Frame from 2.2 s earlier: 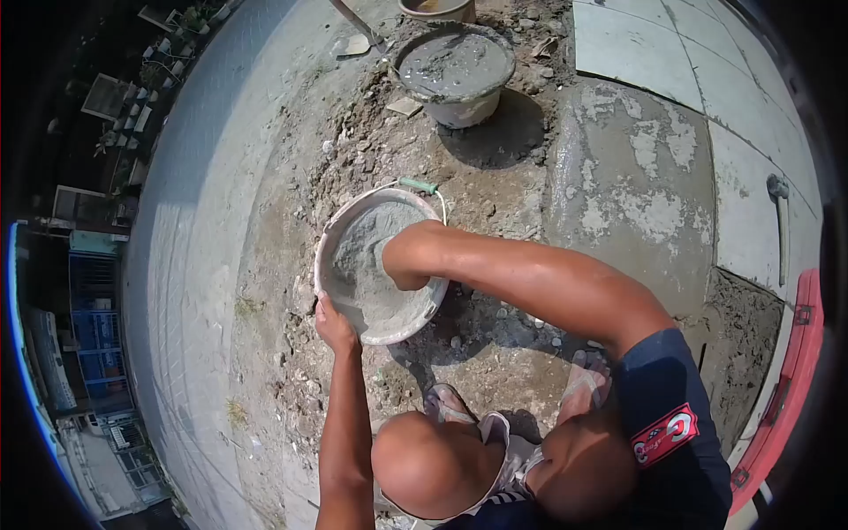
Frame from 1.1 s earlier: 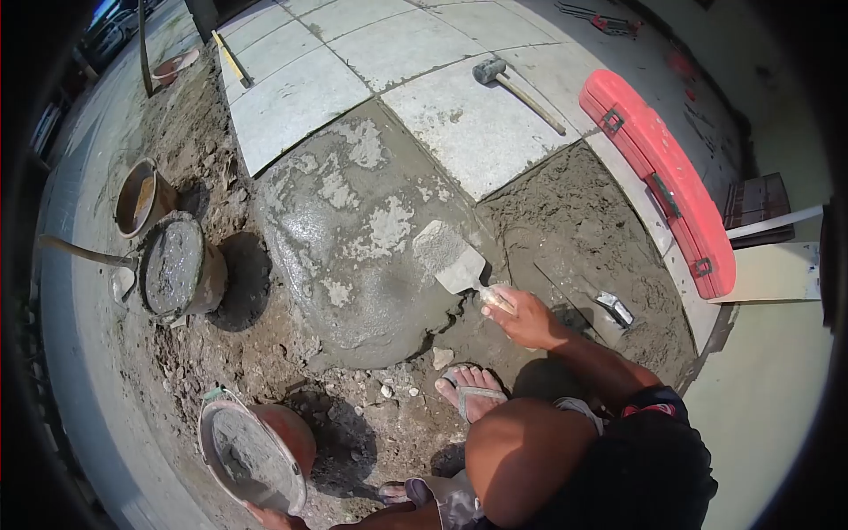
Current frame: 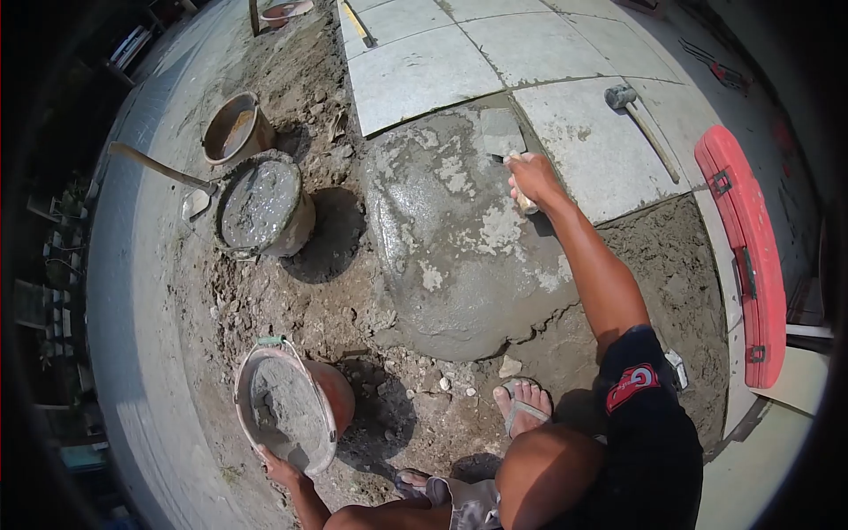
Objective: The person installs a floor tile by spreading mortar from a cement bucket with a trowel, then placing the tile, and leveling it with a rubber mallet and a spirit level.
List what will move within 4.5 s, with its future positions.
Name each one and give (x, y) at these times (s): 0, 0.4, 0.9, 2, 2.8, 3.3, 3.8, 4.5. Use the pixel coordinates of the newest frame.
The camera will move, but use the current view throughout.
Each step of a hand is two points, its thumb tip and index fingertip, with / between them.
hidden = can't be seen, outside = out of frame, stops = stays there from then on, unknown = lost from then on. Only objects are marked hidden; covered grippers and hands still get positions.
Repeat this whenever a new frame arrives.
steel trowel with wooden handle: (509, 150) (455, 157) (505, 235) (531, 226) (354, 406) (300, 429) stops
left hand: (258, 447)/(274, 446) (259, 446)/(275, 444) (259, 446)/(274, 445) (261, 447)/(270, 443) (258, 458)/(269, 450) outside unknown
right hand: (507, 162)/(509, 172) (456, 169)/(461, 176) (508, 269)/(511, 264) (536, 261)/(538, 261) (389, 428)/(386, 414) (355, 491)/(377, 421) unknown

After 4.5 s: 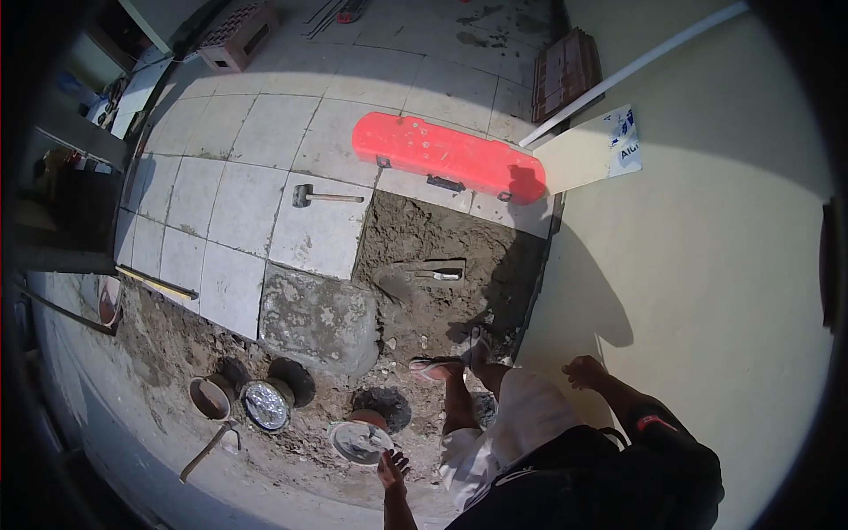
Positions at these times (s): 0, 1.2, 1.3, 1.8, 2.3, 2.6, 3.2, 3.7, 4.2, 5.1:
light gray square floor tile: hidden hidden hidden hidden hidden (573, 57) (553, 50) (534, 54) (389, 92) (339, 406)
left hand: (381, 449)/(392, 450) (344, 396)/(353, 408) (348, 399)/(352, 404) (346, 380)/(347, 386) (392, 249)/(396, 257) (428, 195)/(434, 195) (427, 187)/(435, 180) (419, 242)/(427, 245) (344, 173)/(365, 177) (329, 447)/(344, 440)
right hand: (563, 369)/(567, 377) (565, 321)/(567, 330) (562, 324)/(563, 331) (538, 257)/(541, 265) (554, 70)/(567, 71) (564, 73)/(572, 69) (555, 60)/(563, 65) (558, 62)/(561, 57) (433, 52)/(432, 54) (323, 379)/(329, 353)

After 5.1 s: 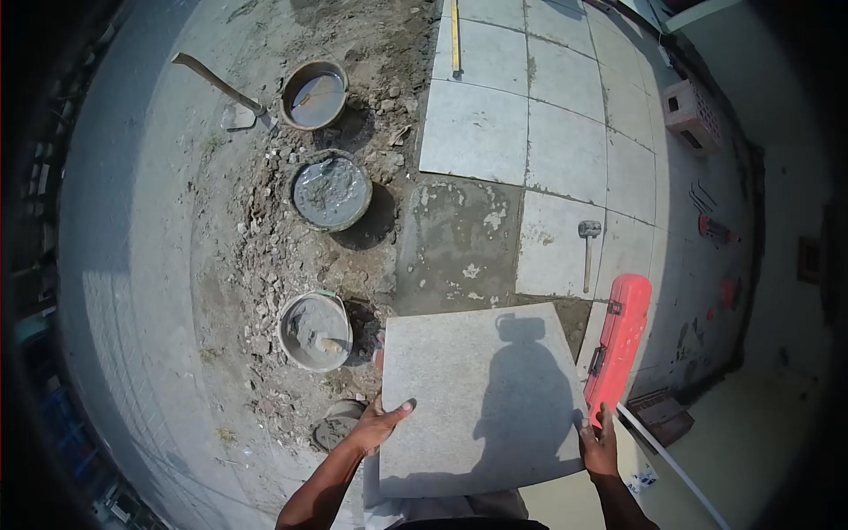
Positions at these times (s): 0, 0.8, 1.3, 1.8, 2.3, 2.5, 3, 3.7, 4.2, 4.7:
light gray square floor tile: (480, 400) (459, 235) (461, 230) stops
rubber mallet: (588, 248) (588, 248) (588, 248) (588, 248) (588, 248) (588, 248) (588, 248) (585, 242) (509, 226) (485, 223)
left hand: (412, 400)/(403, 394) (421, 234)/(412, 230) (428, 232)/(411, 230) (428, 231)/(409, 226) (426, 235)/(412, 222) (426, 236)/(411, 224) (441, 246)/(433, 221) (449, 249)/(442, 216) (457, 251)/(459, 213) (460, 254)/(460, 215)
right hand: (579, 427)/(585, 411) (510, 275)/(512, 273) (510, 270)/(514, 270) (509, 268)/(517, 263) (506, 271)/(520, 263) (505, 271)/(519, 263) (559, 261)/(572, 259) (576, 258)/(577, 260) (501, 251)/(503, 248) (483, 252)/(486, 252)

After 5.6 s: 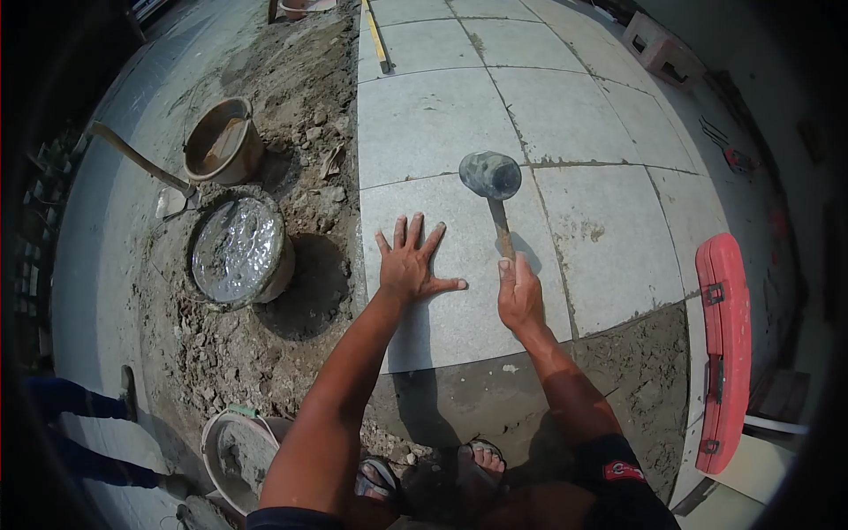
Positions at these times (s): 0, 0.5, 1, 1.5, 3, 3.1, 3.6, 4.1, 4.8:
rubber mallet: (500, 213) (482, 217) (487, 216) (512, 249) (538, 351) (529, 341) (537, 319) (604, 222) (610, 222)
right hand: (502, 261)/(506, 268) (494, 263)/(502, 272) (501, 270)/(507, 279) (523, 295)/(531, 302) (541, 387)/(547, 386) (537, 385)/(546, 386) (545, 359)/(552, 362) (617, 269)/(625, 274) (615, 258)/(623, 265)

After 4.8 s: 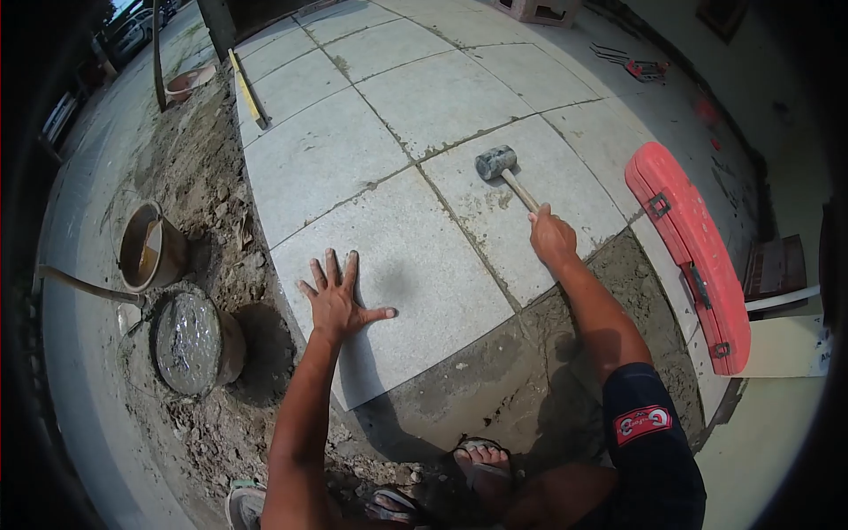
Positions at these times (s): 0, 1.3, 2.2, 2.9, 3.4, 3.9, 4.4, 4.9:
rubber mallet: (513, 184) (416, 233) (472, 293) (417, 272) (440, 288) (464, 284) (465, 300) (470, 327)
right hand: (531, 216)/(543, 220) (454, 261)/(471, 262) (502, 324)/(516, 323) (457, 300)/(476, 299) (479, 314)/(497, 313) (496, 320)/(511, 319) (497, 336)/(508, 338) (501, 367)/(516, 368)

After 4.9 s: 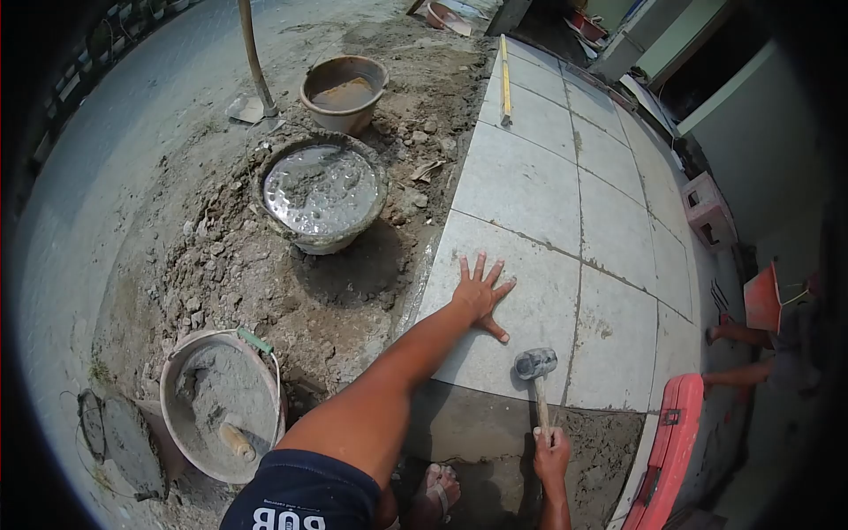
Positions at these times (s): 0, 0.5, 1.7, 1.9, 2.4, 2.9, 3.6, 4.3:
rubber mallet: (541, 390) (553, 348) (575, 198) (561, 173) (566, 202) (596, 277) (635, 329) (569, 109)
left hand: (502, 342)/(511, 280) (485, 235)/(455, 205) (477, 232)/(454, 196) (477, 232)/(453, 195) (480, 234)/(456, 195) (482, 238)/(459, 199) (501, 200)/(487, 173) (500, 127)/(476, 115)
right hand: (538, 430)/(542, 438) (551, 397)/(554, 392) (576, 221)/(576, 222) (568, 207)/(570, 208) (571, 226)/(573, 226) (601, 316)/(606, 302) (642, 369)/(644, 352) (571, 132)/(574, 126)

